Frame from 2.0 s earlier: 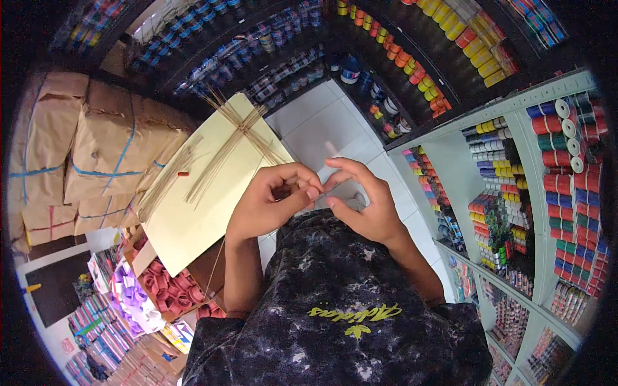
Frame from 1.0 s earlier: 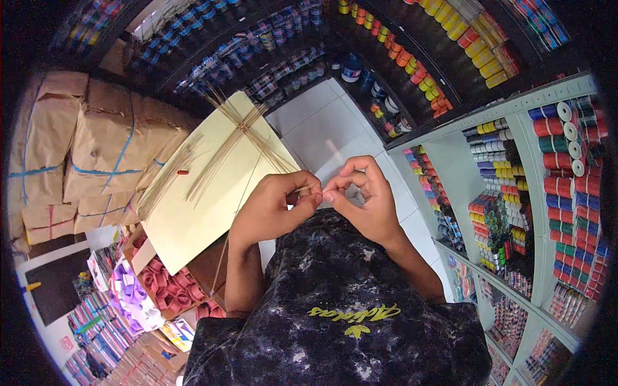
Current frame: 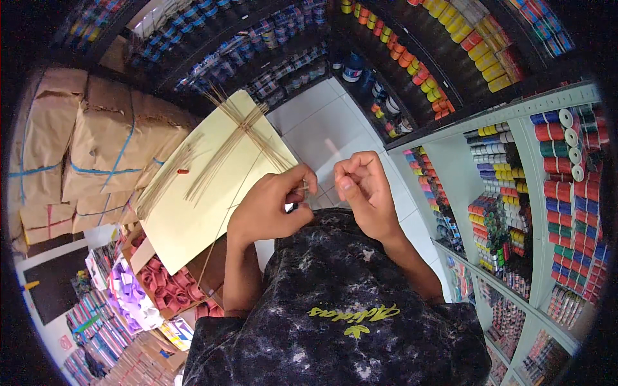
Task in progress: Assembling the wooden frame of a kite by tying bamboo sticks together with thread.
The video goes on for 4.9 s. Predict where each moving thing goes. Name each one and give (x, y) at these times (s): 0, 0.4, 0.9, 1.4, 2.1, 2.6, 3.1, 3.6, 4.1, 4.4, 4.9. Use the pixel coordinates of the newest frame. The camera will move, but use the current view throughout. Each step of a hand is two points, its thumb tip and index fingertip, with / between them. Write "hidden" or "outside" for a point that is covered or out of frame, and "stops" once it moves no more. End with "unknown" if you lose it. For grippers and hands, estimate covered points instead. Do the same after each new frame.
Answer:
cross-shaped bamboo kite frame: (229, 208) (217, 211) (189, 198) (178, 208) (252, 254) (228, 215) (212, 222) (218, 166) (182, 149) (172, 108) (299, 46)
thin white thread: (324, 191) (316, 181) (287, 162) (290, 176) (311, 184) (311, 189) (297, 193) hidden hidden hidden (326, 176)
left hand: (306, 209)/(307, 199) (298, 188)/(297, 189) (185, 164)/(179, 187) (170, 156)/(167, 180) (307, 187)/(297, 195) (307, 213)/(302, 182) (304, 222)/(297, 174) (237, 192)/(243, 188) (194, 150)/(198, 140) (188, 116)/(192, 104) (304, 76)/(315, 61)
right hand: (345, 180)/(349, 170) (336, 184)/(332, 176) (392, 164)/(390, 164) (411, 205)/(417, 197) (329, 189)/(317, 165) (323, 190)/(317, 185) (300, 202)/(302, 199) (330, 169)/(331, 170) (351, 182)/(351, 185) (362, 204)/(362, 196) (353, 211)/(354, 206)

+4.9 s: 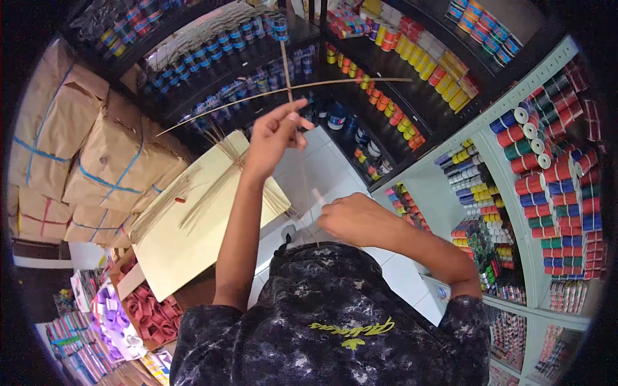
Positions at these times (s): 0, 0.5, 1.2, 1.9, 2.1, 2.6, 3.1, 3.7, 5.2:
cross-shaped bamboo kite frame: (290, 89) (329, 89) (353, 95) (358, 95) (357, 96) (352, 99) (304, 106) (275, 111) (257, 131)
thin white thread: (311, 198) (331, 155) (356, 120) (357, 120) (356, 121) (351, 124) (361, 129) hidden hidden
left hand: (293, 112)/(301, 101) (332, 119)/(343, 108) (354, 130)/(366, 121) (358, 132)/(371, 131) (356, 132)/(370, 135) (351, 135)/(366, 134) (312, 136)/(325, 128) (284, 137)/(295, 133) (272, 152)/(281, 148)
right hand: (335, 228)/(336, 224) (353, 174)/(353, 170) (370, 122)/(372, 114) (366, 122)/(372, 117) (363, 125)/(370, 119) (354, 133)/(363, 120) (385, 131)/(391, 124) (401, 121)/(403, 115) (393, 117)/(394, 111)

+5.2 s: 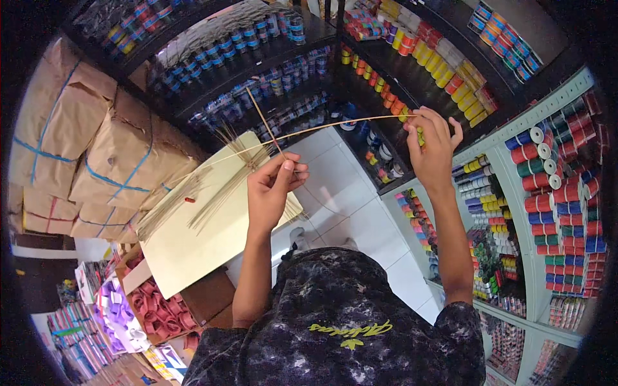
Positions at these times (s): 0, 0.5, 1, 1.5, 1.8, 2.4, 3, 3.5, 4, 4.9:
cross-shaped bamboo kite frame: (274, 140) (323, 142) (250, 212) (244, 220) (241, 221) (335, 199) (333, 190) (327, 229) (266, 194) (253, 201)
thin white thread: hidden hidden (364, 182) (358, 176) (356, 179) (355, 189) (364, 183) (366, 180) (361, 181) (349, 188)
left hand: (289, 162)/(298, 158) (317, 165)/(313, 145) (349, 170)/(354, 161) (337, 182)/(344, 178) (335, 186)/(341, 182) (350, 184)/(357, 187) (357, 182)/(358, 185) (359, 181)/(361, 183) (353, 186)/(357, 188) (342, 189)/(346, 192)
right hand: (412, 131)/(414, 125) (395, 148)/(397, 140) (375, 174)/(374, 168) (369, 180)/(369, 172) (367, 183)/(367, 175) (361, 191)/(360, 180) (370, 186)/(370, 178) (373, 183)/(373, 177) (365, 183)/(368, 182) (353, 197)/(354, 196)

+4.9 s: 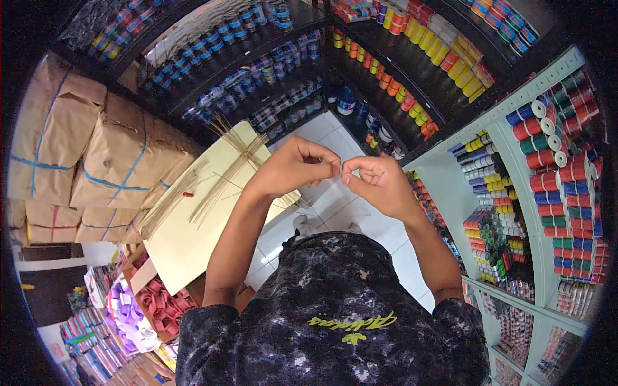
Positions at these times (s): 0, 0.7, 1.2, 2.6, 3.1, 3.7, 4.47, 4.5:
cross-shaped bamboo kite frame: (241, 189) (238, 199) (217, 198) (235, 211) (243, 217) (237, 213) stops
left hand: (333, 171)/(338, 174) (332, 176)/(336, 175) (330, 180)/(332, 177) (318, 167)/(318, 169) (322, 167)/(321, 166) (329, 174)/(329, 170) (329, 181)/(335, 170) (329, 181)/(335, 171)
right hand: (345, 179)/(347, 179) (350, 182)/(352, 181) (344, 182)/(346, 176) (345, 177)/(345, 178) (335, 171)/(336, 170) (339, 171)/(336, 172) (340, 176)/(337, 176) (340, 176)/(337, 176)

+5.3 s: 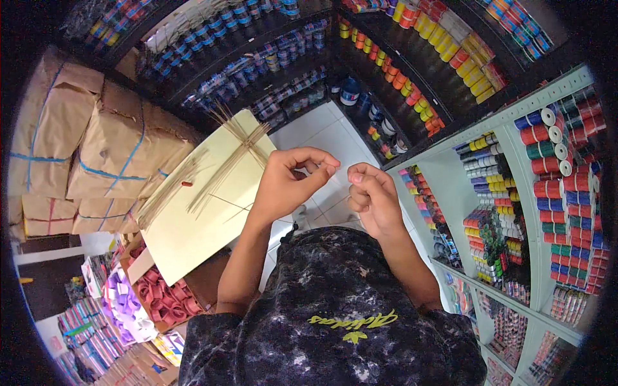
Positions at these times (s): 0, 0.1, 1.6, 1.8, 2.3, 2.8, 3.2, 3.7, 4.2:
thin white thread: (345, 171) (345, 171) (340, 172) (340, 171) (342, 171) (343, 176) (342, 176) (342, 175) (330, 139)
left hand: (331, 170)/(335, 165) (330, 169)/(333, 165) (333, 171)/(335, 170) (334, 171)/(336, 170) (339, 177)/(341, 166) (337, 179)/(340, 175) (330, 175)/(333, 172) (328, 179)/(330, 177) (252, 148)/(258, 146)
right hand: (354, 176)/(351, 177) (355, 176)/(351, 177) (343, 175)/(339, 174) (345, 174)/(340, 174) (348, 175)/(343, 177) (347, 178)/(342, 179) (351, 177)/(348, 180) (352, 176)/(353, 175) (402, 145)/(401, 141)

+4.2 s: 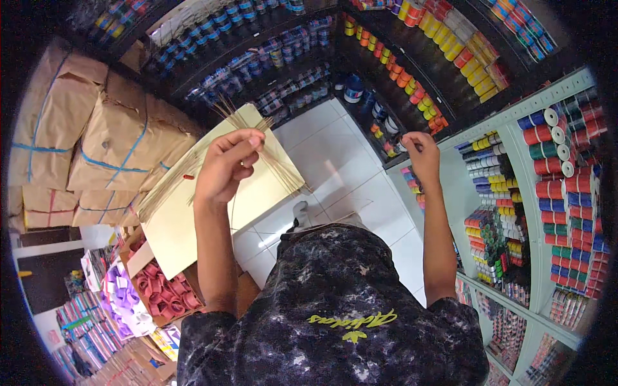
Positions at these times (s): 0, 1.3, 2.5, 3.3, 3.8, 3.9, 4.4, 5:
cross-shaped bamboo kite frame: (235, 198) (256, 212) (335, 166) (321, 168) (308, 172) stops
thin white thread: (333, 133) (352, 192) (377, 166) (343, 125) (327, 177) (324, 177) (317, 72) (324, 72)
left hand: (255, 140)/(262, 138) (257, 164)/(267, 170) (333, 161)/(334, 155) (318, 165)/(321, 157) (303, 166)/(309, 159) (301, 166)/(308, 159) (299, 169)/(305, 161) (304, 169)/(310, 163)
right hand: (405, 142)/(404, 137) (397, 166)/(393, 159) (385, 164)/(383, 159) (342, 156)/(345, 148) (339, 154)/(340, 142) (336, 155)/(337, 142) (319, 165)/(320, 156) (321, 166)/(321, 159)

